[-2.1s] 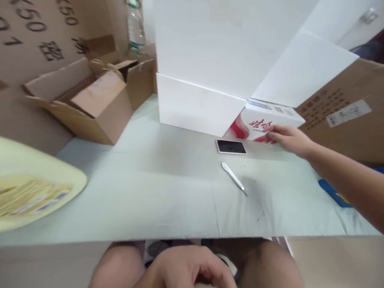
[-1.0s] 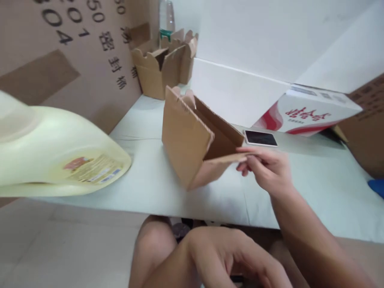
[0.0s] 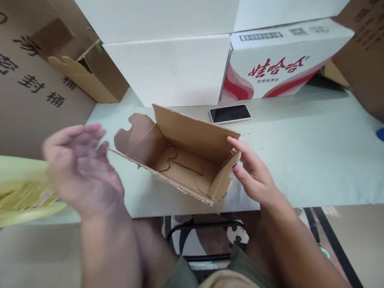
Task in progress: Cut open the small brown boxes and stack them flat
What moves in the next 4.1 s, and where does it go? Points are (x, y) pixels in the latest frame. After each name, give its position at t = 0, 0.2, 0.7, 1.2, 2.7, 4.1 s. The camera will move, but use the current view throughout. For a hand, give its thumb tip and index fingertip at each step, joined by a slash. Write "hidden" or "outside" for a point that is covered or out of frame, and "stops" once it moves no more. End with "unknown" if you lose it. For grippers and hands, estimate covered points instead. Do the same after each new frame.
small brown cardboard box with torn flaps: (179, 158) (172, 159) (178, 164) (182, 163) (192, 167) (196, 165)
white utility knife: (224, 144) (224, 144) (224, 144) (224, 144) (224, 144) (283, 142)
left hand: (83, 197)/(110, 173) (117, 151)/(132, 143) (132, 152)/(133, 143) (144, 151)/(145, 139) unknown
right hand: (231, 165)/(224, 139) (222, 165)/(222, 137) (223, 170)/(208, 161) (220, 172)/(207, 162) (219, 175)/(207, 159) (266, 147)/(264, 145)

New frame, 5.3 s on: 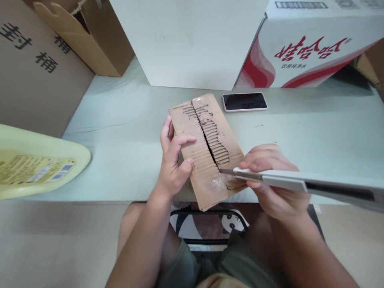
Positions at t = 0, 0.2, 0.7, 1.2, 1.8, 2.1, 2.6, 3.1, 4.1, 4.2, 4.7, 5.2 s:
small brown cardboard box with torn flaps: (207, 150) (207, 150) (207, 150) (208, 150) (208, 150) (209, 151) (212, 150) (207, 148) (209, 149) (209, 148) (204, 149) (193, 148)
white utility knife: (303, 184) (300, 184) (297, 181) (304, 200) (297, 204) (295, 209) (266, 125) (241, 140) hidden hidden hidden (233, 141)
left hand: (195, 162)/(195, 142) (196, 163)/(195, 141) (196, 162)/(195, 142) (196, 161)/(195, 141) (196, 159)/(195, 142) (196, 159)/(195, 142) (193, 158)/(193, 140) (187, 153)/(188, 137) (190, 150)/(193, 136) (187, 150)/(192, 135) (195, 164)/(174, 120) unknown
right hand: (243, 181)/(240, 174) (242, 184)/(236, 173) (235, 188)/(229, 174) (241, 194)/(238, 180) (239, 198)/(237, 185) (250, 210)/(246, 194) (252, 142)/(250, 139) (245, 152)/(244, 150) (234, 176)/(235, 150) (236, 175)/(238, 147) (230, 188)/(218, 174) (225, 194)/(217, 160)

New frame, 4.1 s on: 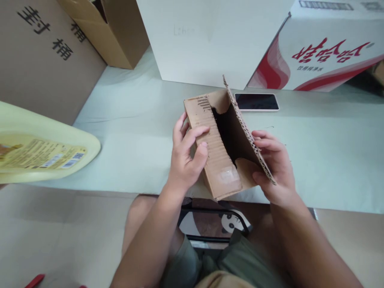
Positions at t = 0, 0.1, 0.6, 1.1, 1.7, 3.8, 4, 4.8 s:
small brown cardboard box with torn flaps: (225, 144) (226, 144) (224, 143) (211, 142) (215, 123) (193, 137) (195, 139) (197, 128)
left hand: (206, 144)/(207, 131) (203, 143)/(206, 130) (214, 158)/(192, 113) unknown
right hand: (250, 173)/(253, 146) (252, 172)/(256, 144) (246, 185)/(241, 167) (243, 189)/(235, 155) (252, 158)/(265, 123) (267, 140)/(264, 134) (263, 139)/(269, 130) (280, 137)/(265, 139)

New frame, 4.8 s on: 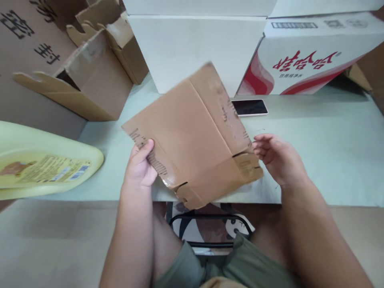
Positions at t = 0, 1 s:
small brown cardboard box with torn flaps: (192, 136) (207, 160)
left hand: (157, 140)/(154, 135) (177, 146)/(173, 140)
right hand: (266, 139)/(255, 142) (261, 138)/(263, 131)

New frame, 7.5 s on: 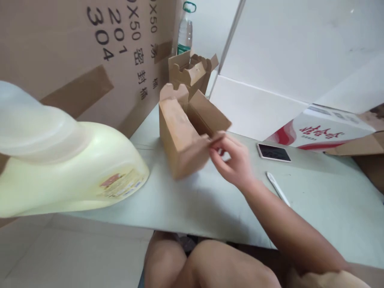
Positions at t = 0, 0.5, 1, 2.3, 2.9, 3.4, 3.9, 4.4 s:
small brown cardboard box with shiny tape: (189, 132) (282, 186) (295, 192) (255, 160) (280, 199) (255, 201) (253, 180) (265, 190)
right hand: (213, 149)/(213, 155) (337, 209)/(336, 220) (325, 217)/(326, 219) (308, 218)/(295, 189) unknown

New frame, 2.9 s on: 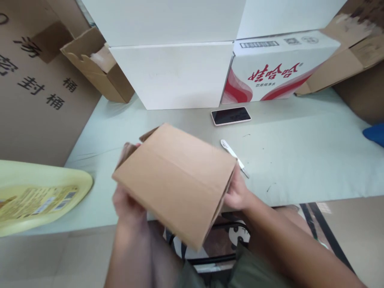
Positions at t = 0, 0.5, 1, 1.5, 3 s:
white utility knife: (234, 158) (234, 158) (234, 158) (234, 158) (280, 195)
small brown cardboard box with shiny tape: (177, 180) (146, 192) (174, 163) (174, 173) (200, 164)
left hand: (129, 173)/(142, 153) (54, 174)/(107, 155) (136, 157)/(144, 155) (146, 166)/(133, 145) (213, 208)/(209, 186)

